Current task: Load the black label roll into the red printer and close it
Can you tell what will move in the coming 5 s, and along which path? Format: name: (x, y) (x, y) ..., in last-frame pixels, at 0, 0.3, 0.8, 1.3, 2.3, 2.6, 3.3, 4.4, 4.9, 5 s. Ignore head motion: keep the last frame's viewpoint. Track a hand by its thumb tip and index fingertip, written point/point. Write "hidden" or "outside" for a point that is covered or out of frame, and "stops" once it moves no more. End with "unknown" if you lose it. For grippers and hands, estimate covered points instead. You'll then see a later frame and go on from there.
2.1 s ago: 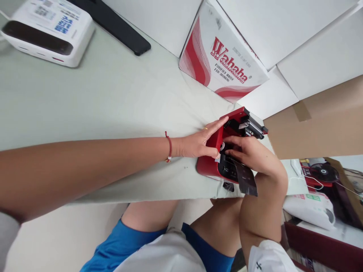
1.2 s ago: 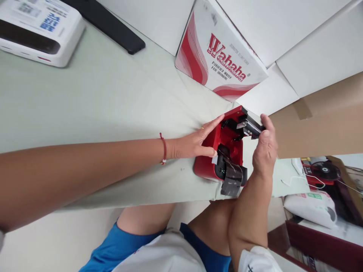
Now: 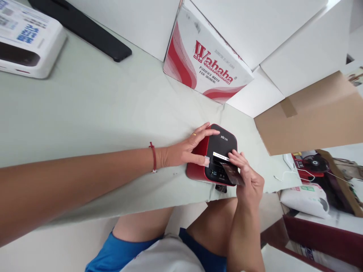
black label roll: (231, 172) (231, 172) (220, 153) (224, 168) (232, 198) stops
black label roll: (221, 188) (221, 188) (221, 188) (221, 188) (248, 182) (239, 173) (215, 149) (210, 169) stops
left hand: (210, 166)/(219, 134) (208, 162)/(217, 123) (210, 163)/(217, 123) (209, 162)/(216, 121) (209, 164)/(218, 123) (209, 163)/(218, 123) (209, 163)/(218, 123) (210, 160)/(217, 118) (215, 148)/(224, 127) (216, 143)/(224, 137)
right hand: (243, 167)/(228, 163) (231, 192)/(221, 186) (218, 153)/(212, 148) unknown

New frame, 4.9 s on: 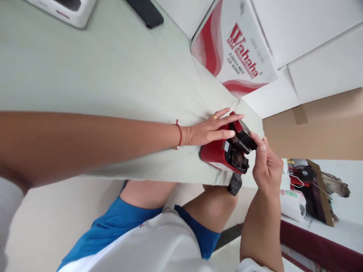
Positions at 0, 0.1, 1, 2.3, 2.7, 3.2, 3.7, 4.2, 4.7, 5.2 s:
black label roll: (235, 184) (235, 184) (235, 184) (235, 184) (235, 184) (235, 184) (237, 182) (267, 189) (245, 145) (235, 142)
black label roll: (237, 156) (237, 156) (237, 156) (233, 147) (235, 140) (223, 181) (219, 181) stops
left hand: (232, 137)/(243, 120) (235, 132)/(241, 129) (224, 151)/(246, 124) (226, 125)/(234, 117) (222, 121)/(216, 130) (208, 133)/(210, 135) (210, 124)/(215, 129) (223, 116)/(213, 125) (212, 123)/(216, 126) (210, 127)/(216, 130)
right hand: (259, 146)/(248, 134) (254, 152)/(244, 140) (269, 163)/(264, 153) (235, 146)/(233, 137) (240, 148)/(240, 139) (239, 174)/(239, 167) (241, 166)/(243, 159) (265, 197)/(264, 182) (244, 151)/(245, 138) (231, 146)/(229, 136)

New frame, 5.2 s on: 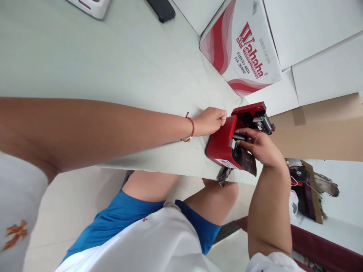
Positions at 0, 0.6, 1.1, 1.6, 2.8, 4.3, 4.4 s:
black label roll: (240, 138) (239, 139) (238, 147) (240, 154) (240, 154) (280, 155) (283, 165)
left hand: (215, 124)/(222, 127) (215, 125)/(222, 128) (216, 124)/(222, 128) (218, 120)/(225, 121) (231, 145)/(247, 130) (228, 142)/(241, 115) (228, 142)/(240, 115)
right hand: (235, 142)/(233, 133) (237, 145)/(231, 136) (239, 141)/(232, 134) (279, 122)/(281, 108) (246, 164)/(242, 149) (272, 162)/(271, 153) (277, 171)/(276, 163)

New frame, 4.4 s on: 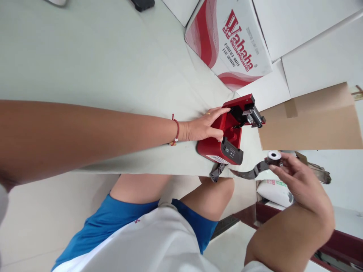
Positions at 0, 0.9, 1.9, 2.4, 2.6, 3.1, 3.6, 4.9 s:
black label roll: (274, 159) (229, 180) stops
black label roll: (216, 172) (246, 174) (230, 140) (227, 148) stops
left hand: (219, 138)/(231, 110) (220, 138)/(231, 106) (220, 139)/(233, 106) (220, 138)/(232, 106) (219, 139)/(233, 107) (223, 134)/(233, 102) (232, 122)/(231, 128) (219, 142)/(242, 114)
right hand: (269, 164)/(268, 157) (249, 178)/(242, 170) (228, 136)/(219, 134) (240, 142)/(234, 135) (251, 138)/(245, 133) (259, 118)/(254, 111) (246, 149)/(236, 139) (234, 171)/(231, 160)

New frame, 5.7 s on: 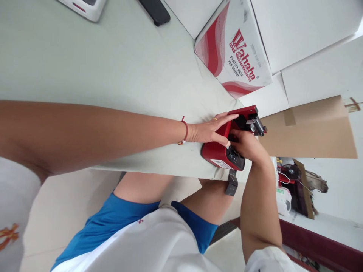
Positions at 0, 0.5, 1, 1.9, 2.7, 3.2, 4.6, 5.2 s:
black label roll: (232, 183) (232, 183) (232, 183) (239, 143) (236, 160) (236, 160) (236, 160) (235, 145)
black label roll: (234, 141) (267, 162) (221, 178) (216, 183) stops
left hand: (228, 147)/(239, 116) (228, 147)/(239, 118) (227, 147)/(239, 119) (227, 147)/(239, 117) (228, 146)/(239, 117) (235, 137)/(243, 122) (224, 146)/(243, 116) (227, 145)/(239, 120)
right hand: (229, 144)/(224, 137) (264, 166)/(264, 162) (239, 166)/(238, 158) (240, 147)/(238, 138) (257, 128)/(252, 123) (254, 147)/(244, 141) (250, 166)/(240, 163) (231, 144)/(226, 138)

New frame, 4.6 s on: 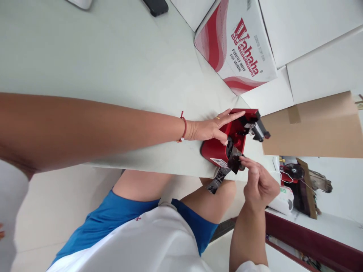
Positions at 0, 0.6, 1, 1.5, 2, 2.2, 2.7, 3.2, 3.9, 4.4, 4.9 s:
black label roll: (234, 159) (235, 142) (276, 160) (229, 177) (224, 183) stops
black label roll: (217, 181) (217, 181) (217, 181) (217, 181) (251, 186) (253, 153) (236, 142) (235, 149) (237, 154) stops
left hand: (224, 143)/(244, 112) (227, 142)/(240, 116) (228, 142)/(241, 116) (229, 141)/(239, 117) (228, 141)/(240, 115) (229, 140)/(240, 115) (226, 142)/(242, 116) (227, 141)/(242, 116) (228, 141)/(242, 109) (225, 138)/(240, 133) (228, 146)/(236, 135)
right hand: (251, 165)/(241, 161) (232, 141)/(227, 136) (273, 166)/(273, 158) (239, 163)/(237, 157) (250, 189)/(243, 179) (253, 157)/(252, 148) (232, 142)/(225, 137) (239, 146)/(234, 138) (261, 126)/(266, 112) (249, 150)/(240, 144) (247, 154)/(239, 145)

